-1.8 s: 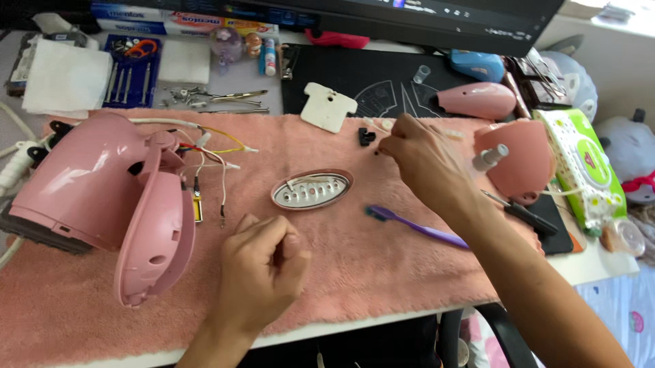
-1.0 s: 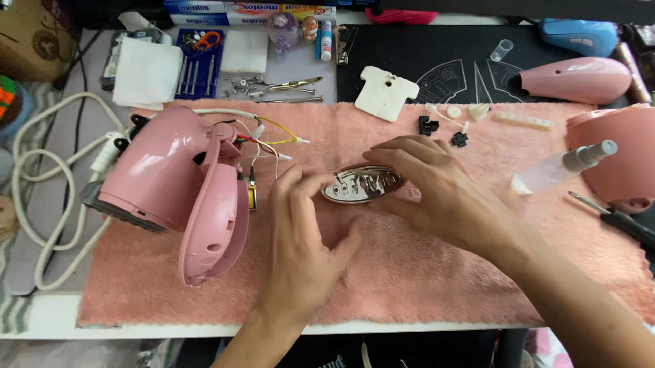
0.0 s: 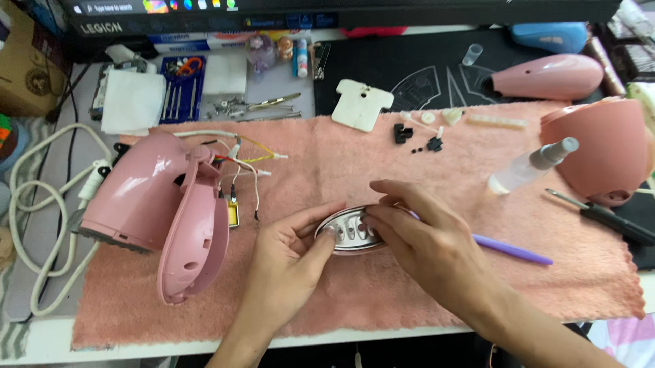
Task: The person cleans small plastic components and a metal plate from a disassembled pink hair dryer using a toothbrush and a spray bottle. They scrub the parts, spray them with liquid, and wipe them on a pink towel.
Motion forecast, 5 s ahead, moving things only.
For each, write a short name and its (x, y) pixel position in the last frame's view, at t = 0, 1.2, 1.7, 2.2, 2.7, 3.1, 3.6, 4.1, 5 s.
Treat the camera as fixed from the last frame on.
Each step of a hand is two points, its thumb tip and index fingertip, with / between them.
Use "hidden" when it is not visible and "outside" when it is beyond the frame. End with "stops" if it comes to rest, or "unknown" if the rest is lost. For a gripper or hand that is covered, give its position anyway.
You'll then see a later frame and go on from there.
oval metal plate with pink rim: (355, 230) (344, 199) stops
clear spray bottle: (529, 168) (529, 168) (529, 168) (524, 228) (474, 283) (466, 287) (465, 293) (458, 298) (445, 272)
thin white tube: hidden hidden (423, 253) (417, 233) (423, 240) (425, 242) (390, 274) (383, 277) (407, 242)
small white elbow connector: hidden hidden (425, 283) (415, 266) hidden hidden hidden hidden hidden
left hand: (338, 233)/(347, 203) (398, 229)/(410, 214) (424, 254)/(429, 243) (415, 243)/(424, 224) (418, 251)/(430, 239) (422, 252)/(426, 244) (412, 261)/(418, 256) (406, 265)/(409, 257) (399, 252)/(406, 251)
right hand: (371, 220)/(371, 211) (438, 243)/(420, 239) (529, 176)/outside (532, 221)/(507, 151) (477, 272)/(430, 202) (460, 280)/(428, 219) (466, 281)/(419, 226) (455, 294)/(416, 232) (431, 277)/(408, 230)

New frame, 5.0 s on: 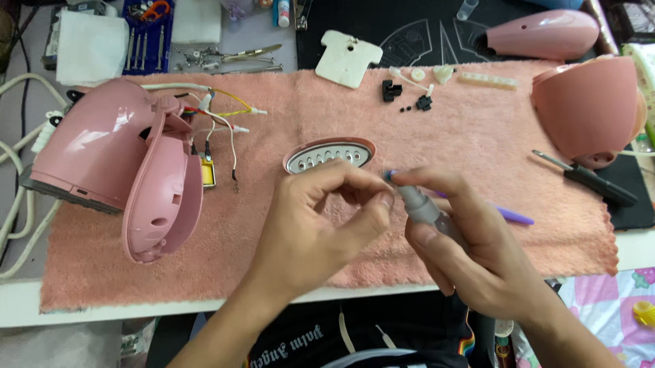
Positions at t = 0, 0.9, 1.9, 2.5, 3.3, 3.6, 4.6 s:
clear spray bottle: (432, 223) (447, 234) (440, 225) (441, 225) (436, 223) (436, 225) (576, 129)
thin white tube: (394, 190) (395, 198) (392, 198) (394, 199) (392, 201) (394, 202) (358, 185)
left hand: (385, 201)/(393, 200) (387, 211)/(397, 207) (385, 207)/(391, 209) (390, 207)/(394, 212) (391, 204)/(398, 210) (392, 206)/(396, 213) (359, 172)/(363, 170)
right hand: (417, 226)/(396, 179) (440, 225)/(392, 189) (422, 231)/(392, 189) (422, 233)/(391, 190) (422, 235)/(391, 189) (422, 234)/(395, 196) (574, 115)/(582, 85)

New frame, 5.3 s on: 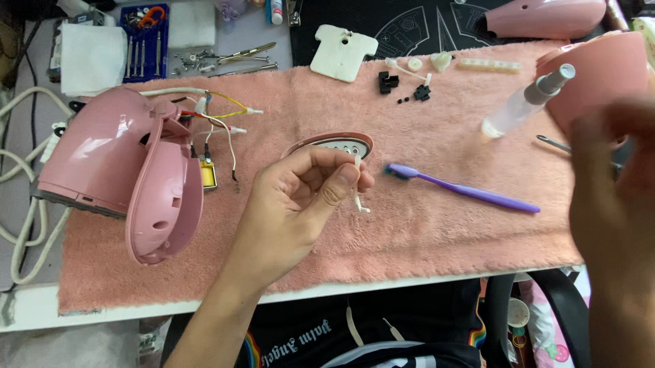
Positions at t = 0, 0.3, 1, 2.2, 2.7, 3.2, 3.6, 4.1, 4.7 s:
purple toothbrush: (463, 189) (464, 190) (463, 195) (461, 199) (474, 183) (460, 194) (448, 206) (411, 218) (417, 219)
thin white tube: (357, 182) (359, 183) (382, 193) (379, 208) (366, 196) (347, 216) (351, 218) (335, 229) (337, 229)
small white elbow connector: (364, 210) (367, 212) (377, 209) (376, 232) (368, 216) (365, 211) (368, 212) stops
left hand: (355, 175)/(360, 169) (357, 173)/(363, 171) (384, 195)/(388, 187) (391, 200)/(394, 192) (374, 185)/(377, 179) (360, 216)/(367, 192) (364, 225)/(363, 208) (352, 223)/(351, 217) (354, 220)/(355, 218)
right hand: (598, 115)/(596, 120) (456, 199)/(456, 181) (465, 199)/(462, 197) (466, 205)/(464, 205) (479, 188)/(477, 186) (461, 200)/(464, 200) (449, 213)/(449, 209) (420, 228)/(417, 225) (431, 228)/(428, 221)

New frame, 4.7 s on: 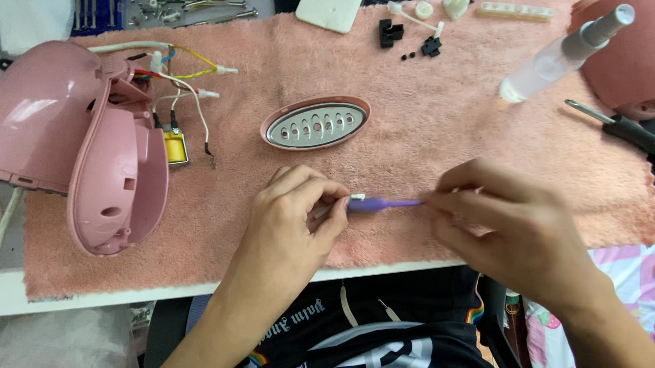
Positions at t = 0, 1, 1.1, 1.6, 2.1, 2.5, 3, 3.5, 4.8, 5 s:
purple toothbrush: (420, 202) (426, 198) (426, 197) (432, 189) (466, 183) (458, 161) (470, 167) stops
thin white tube: (325, 211) (340, 200) (344, 199) (344, 198) (349, 200) (356, 199) (389, 214) (391, 223) (394, 207) (401, 204)
left hand: (346, 201)/(347, 198) (348, 198)/(345, 200) (349, 199)/(346, 200) (347, 199)/(344, 203) (352, 192)/(347, 190) (361, 203)/(355, 200) (382, 218)/(380, 206) (384, 228)/(378, 220) (349, 204)/(336, 205) (373, 206)/(364, 195)
right hand: (435, 211)/(431, 203) (432, 206)/(432, 203) (429, 209)/(429, 204) (438, 191)/(440, 196) (469, 182)/(472, 177) (454, 158)/(457, 147) (389, 224)/(388, 218) (394, 236)/(387, 228) (437, 222)/(423, 211) (427, 217)/(423, 206)

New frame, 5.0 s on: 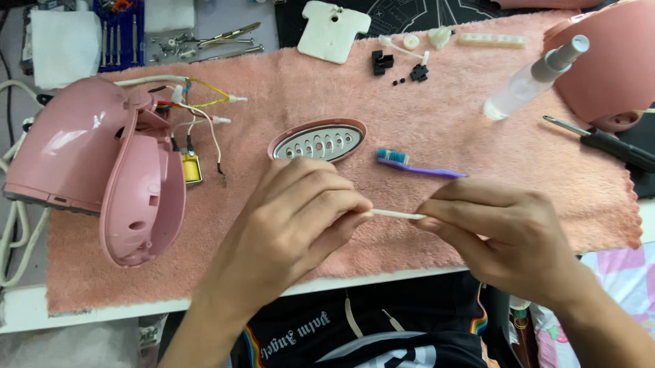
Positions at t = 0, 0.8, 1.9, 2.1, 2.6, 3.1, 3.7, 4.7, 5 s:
thin white tube: (396, 214) (406, 223) (400, 208) (398, 216) (397, 212) (397, 212) (386, 210) (390, 209) (391, 204)
left hand: (370, 215)/(363, 206) (401, 226)/(402, 214) (382, 219)/(388, 198) (384, 225)/(387, 206) (375, 217)/(386, 203) (385, 230)/(399, 215) (370, 215)/(367, 208) (375, 220)/(371, 212) (387, 213)/(384, 192)
right hand: (420, 225)/(416, 216) (407, 229)/(405, 218) (401, 224)/(405, 209) (399, 228)/(403, 217) (408, 219)/(402, 192) (400, 223)/(411, 230) (417, 210)/(420, 213) (422, 208)/(424, 207) (404, 223)/(404, 216)

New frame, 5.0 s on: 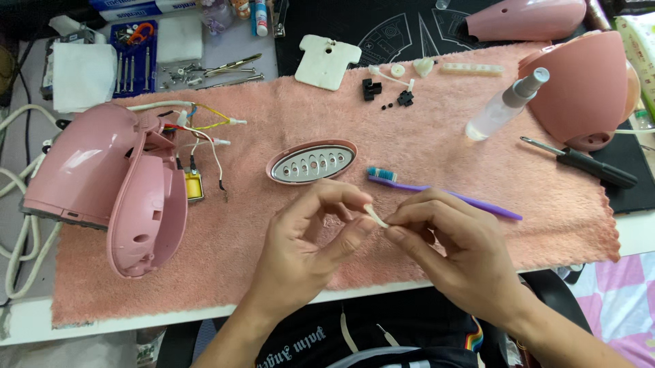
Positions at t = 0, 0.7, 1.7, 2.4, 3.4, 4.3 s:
thin white tube: (376, 216) (356, 205) (343, 214) (354, 255) (362, 248) (355, 264)
small white elbow connector: (390, 221) (389, 223) (407, 215) (399, 230) (400, 244) (399, 256)
left hand: (370, 223)/(368, 204) (345, 203)/(346, 192) (371, 226)/(357, 197) (374, 271)/(376, 254) (377, 263)/(352, 244) (379, 269)/(339, 216)
right hand: (389, 233)/(389, 227) (421, 210)/(416, 208) (414, 222)/(409, 205) (407, 241)/(420, 183) (411, 257)/(434, 202) (406, 259)/(431, 243)

